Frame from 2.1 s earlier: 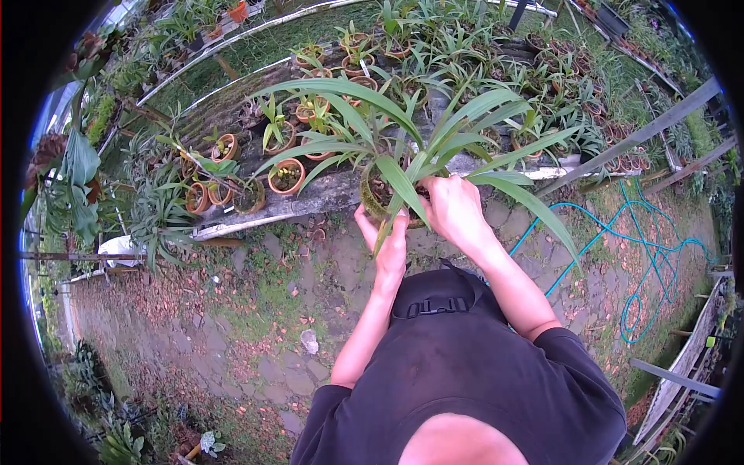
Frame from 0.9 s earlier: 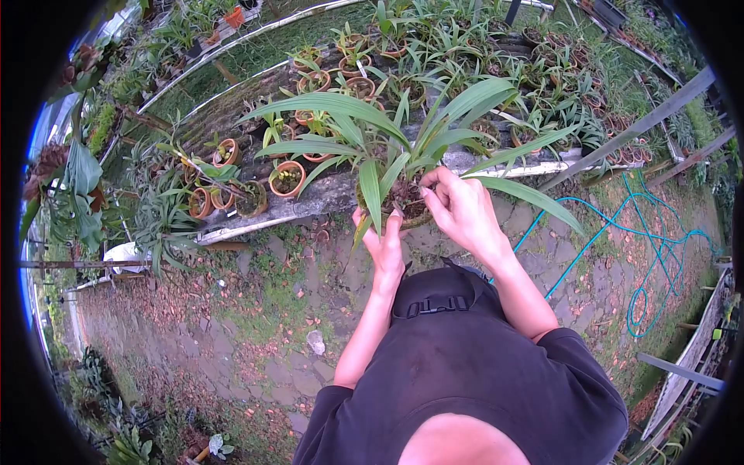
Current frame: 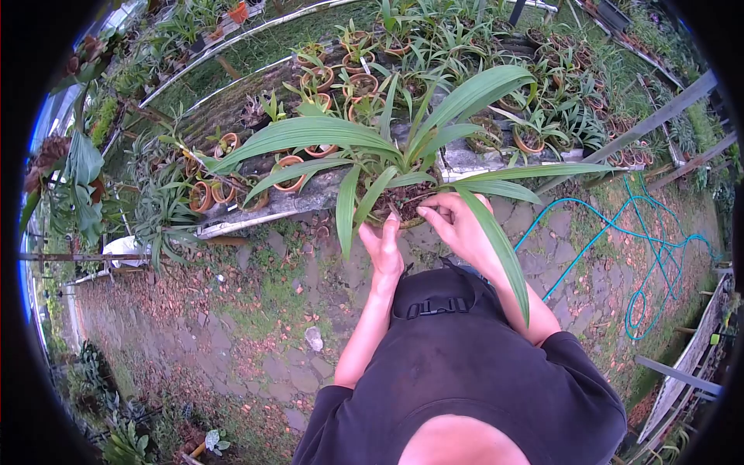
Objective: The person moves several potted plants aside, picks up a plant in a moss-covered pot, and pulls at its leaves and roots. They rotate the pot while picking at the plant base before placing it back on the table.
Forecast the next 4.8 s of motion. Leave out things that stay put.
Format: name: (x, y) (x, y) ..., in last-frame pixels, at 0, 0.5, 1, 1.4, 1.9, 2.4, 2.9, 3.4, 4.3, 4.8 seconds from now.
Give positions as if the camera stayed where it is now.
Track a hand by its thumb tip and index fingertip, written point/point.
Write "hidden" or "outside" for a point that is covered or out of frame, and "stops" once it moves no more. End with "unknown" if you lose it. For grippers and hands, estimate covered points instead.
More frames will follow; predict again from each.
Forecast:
mossy pot with long broad-leaved orchid: (396, 194) (395, 187) (396, 188) (397, 186) (394, 185) (393, 186) (399, 179) (398, 179) (400, 191) (412, 186)
left hand: (389, 215)/(361, 196) (406, 216)/(368, 199) (392, 213)/(363, 196) (396, 214)/(363, 192) (394, 213)/(377, 196) (386, 214)/(348, 194) (401, 220)/(371, 199) (404, 210)/(366, 186) (399, 219)/(364, 196) (417, 223)/(367, 194)
right hand: (425, 213)/(429, 205) (419, 203)/(419, 199) (431, 206)/(432, 202) (416, 203)/(413, 195) (415, 207)/(414, 200) (469, 216)/(473, 208) (421, 209)/(424, 203) (438, 204)/(439, 197) (439, 219)/(443, 208) (442, 182)/(439, 165)

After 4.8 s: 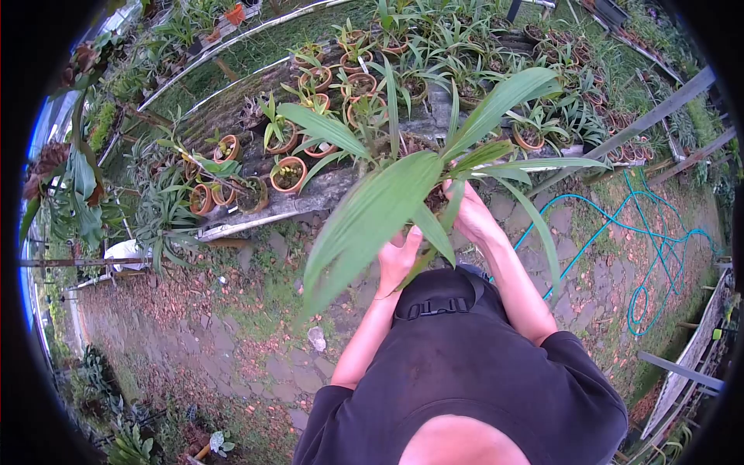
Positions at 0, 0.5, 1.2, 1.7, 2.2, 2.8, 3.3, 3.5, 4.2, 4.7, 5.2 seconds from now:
mossy pot with long broad-leaved orchid: (410, 186) (408, 181) (375, 183) (375, 181) (373, 186) (375, 189) (374, 187) (374, 186) (374, 187) (371, 191) (370, 192)
left hand: (416, 224)/(365, 196) (399, 215)/(377, 189) (410, 218)/(342, 200) (411, 218)/(339, 202) (408, 222)/(341, 206) (407, 227)/(342, 217) (405, 224)/(338, 215) (405, 224)/(338, 215) (409, 226)/(341, 212) (373, 234)/(346, 216) (406, 235)/(339, 221)
right hand: (440, 182)/(437, 164) (446, 167)/(440, 149) (415, 202)/(406, 187) (405, 201)/(397, 186) (413, 212)/(405, 194) (415, 218)/(409, 200) (405, 209)/(399, 188) (406, 211)/(400, 190) (406, 216)/(398, 192) (401, 207)/(401, 197) (412, 228)/(413, 213)

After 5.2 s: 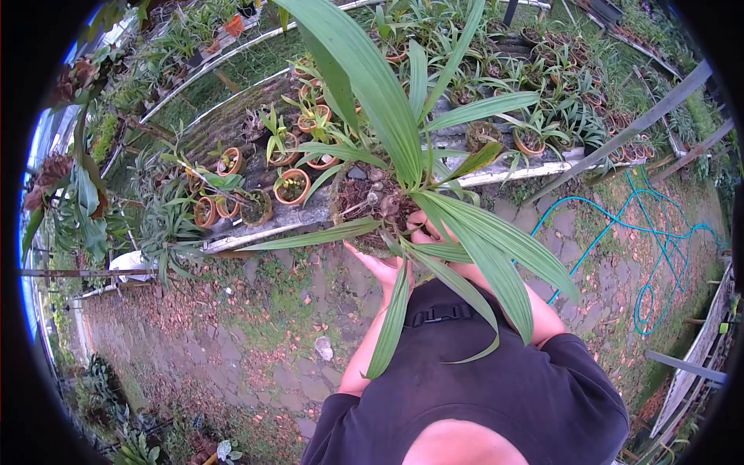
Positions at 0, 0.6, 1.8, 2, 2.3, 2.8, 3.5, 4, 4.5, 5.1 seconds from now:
mossy pot with long broad-leaved orchid: (372, 206) (359, 210) (358, 212) (356, 212) (390, 216) (438, 202) (440, 164) (425, 148) stops
left hand: (408, 247)/(342, 234) (388, 253)/(356, 233) (380, 253)/(343, 227) (372, 251)/(331, 228) (380, 252)/(363, 231) (423, 219)/(414, 199) (428, 186)/(428, 178) (422, 166)/(415, 158) (419, 176)/(408, 162) (418, 175)/(404, 162)
right hand: (413, 241)/(414, 226) (477, 225)/(484, 213) (391, 263)/(393, 214) (415, 251)/(416, 225) (429, 232)/(436, 211) (459, 228)/(462, 213) (461, 179)/(462, 173) (472, 119)/(469, 119) (428, 107)/(436, 110) (421, 106)/(422, 107)

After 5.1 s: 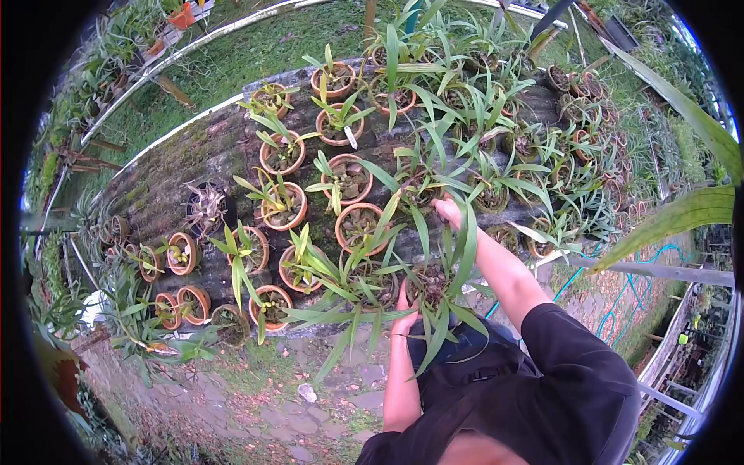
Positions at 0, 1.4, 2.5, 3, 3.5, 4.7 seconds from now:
moss-covered pot with green and yellowish leaves: (418, 189) (420, 191) (508, 191) (578, 311) (556, 401) (533, 431)
left hand: (421, 300)/(404, 277) (414, 281)/(403, 270) (403, 304)/(401, 293) (429, 377)/(427, 380) (520, 376)/(525, 361) (494, 432)/(515, 417)
right hand: (430, 201)/(430, 194) (430, 204)/(434, 188) (520, 203)/(517, 194) (578, 315)/(579, 298) (565, 404)/(577, 382) (562, 438)/(560, 434)

